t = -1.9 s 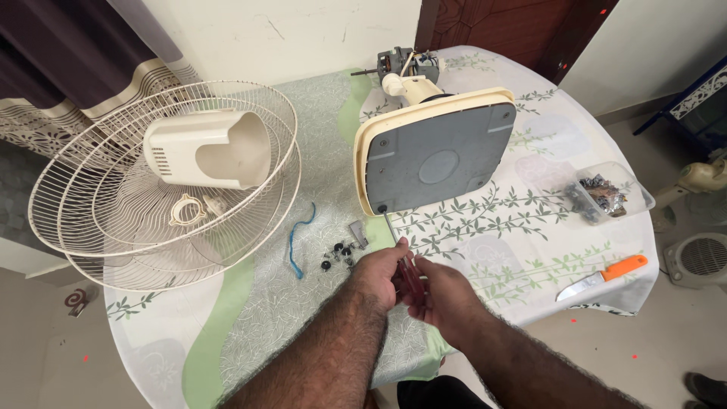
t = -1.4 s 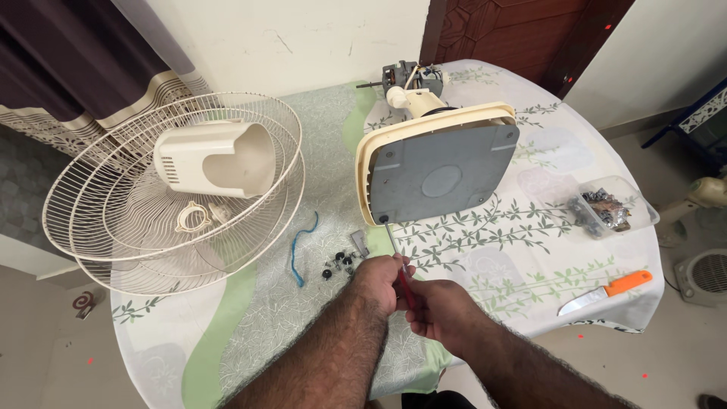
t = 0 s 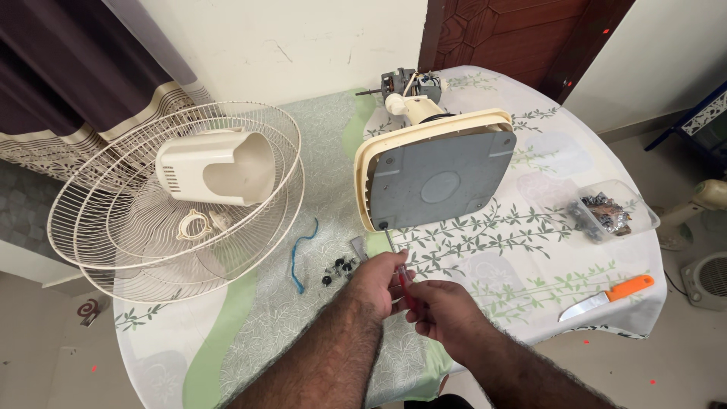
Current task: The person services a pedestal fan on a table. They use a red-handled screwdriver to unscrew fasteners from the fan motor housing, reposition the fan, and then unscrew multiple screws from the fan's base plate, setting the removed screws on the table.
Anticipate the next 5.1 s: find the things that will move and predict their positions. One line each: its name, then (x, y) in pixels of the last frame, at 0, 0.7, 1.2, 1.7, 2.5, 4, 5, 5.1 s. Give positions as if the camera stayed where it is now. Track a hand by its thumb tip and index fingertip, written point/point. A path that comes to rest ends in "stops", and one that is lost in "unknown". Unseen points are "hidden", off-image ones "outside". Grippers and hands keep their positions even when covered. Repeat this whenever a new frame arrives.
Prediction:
right hand: (412, 287)/(404, 294) (416, 274)/(403, 300) (412, 284)/(408, 300) (408, 277)/(410, 301) (398, 294)/(413, 300) (410, 293)/(412, 296) (414, 287)/(422, 303) (409, 291)/(425, 301)

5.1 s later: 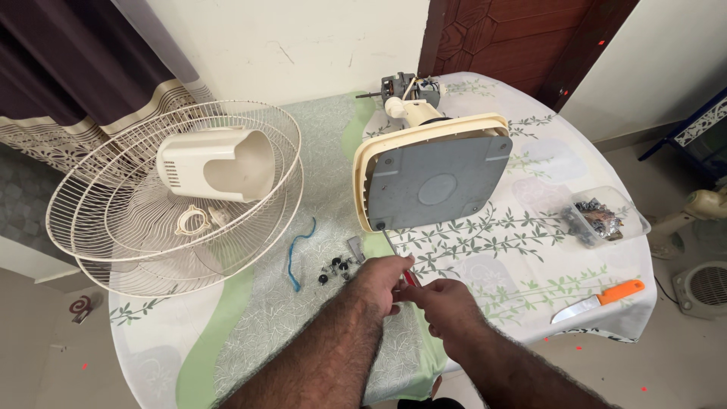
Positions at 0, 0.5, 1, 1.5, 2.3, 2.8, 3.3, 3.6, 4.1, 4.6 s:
left hand: (410, 255)/(408, 272) (395, 266)/(403, 270) (393, 259)/(403, 267) (404, 263)/(407, 272) (412, 255)/(407, 269) (397, 264)/(406, 266) (390, 260)/(404, 265) (406, 247)/(408, 264) (401, 263)/(411, 266) (394, 256)/(408, 266)
right hand: (404, 294)/(420, 303) (410, 282)/(402, 303) (407, 289)/(409, 303) (405, 274)/(409, 297) (402, 289)/(421, 297) (425, 263)/(413, 290) (414, 282)/(410, 302) (412, 283)/(428, 294) (428, 268)/(415, 296) (414, 282)/(423, 299)

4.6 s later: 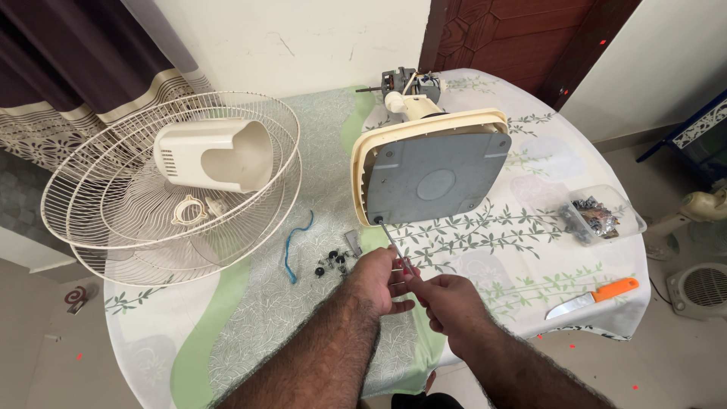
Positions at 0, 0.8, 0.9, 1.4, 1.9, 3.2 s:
red-handled screwdriver: (408, 270) (405, 272) (405, 272) (412, 274) (411, 276) (414, 286)
screw with black rubber foot: (377, 219) (377, 219) (377, 219) (377, 219) (377, 219) (376, 237)
left hand: (391, 252)/(405, 262) (394, 262)/(406, 260) (394, 260)/(407, 260) (411, 254)/(408, 265) (400, 263)/(406, 262) (373, 243)/(379, 243)
right hand: (411, 278)/(420, 295) (432, 273)/(415, 294) (426, 278)/(415, 298) (408, 285)/(421, 289) (426, 269)/(416, 292) (411, 285)/(412, 307)

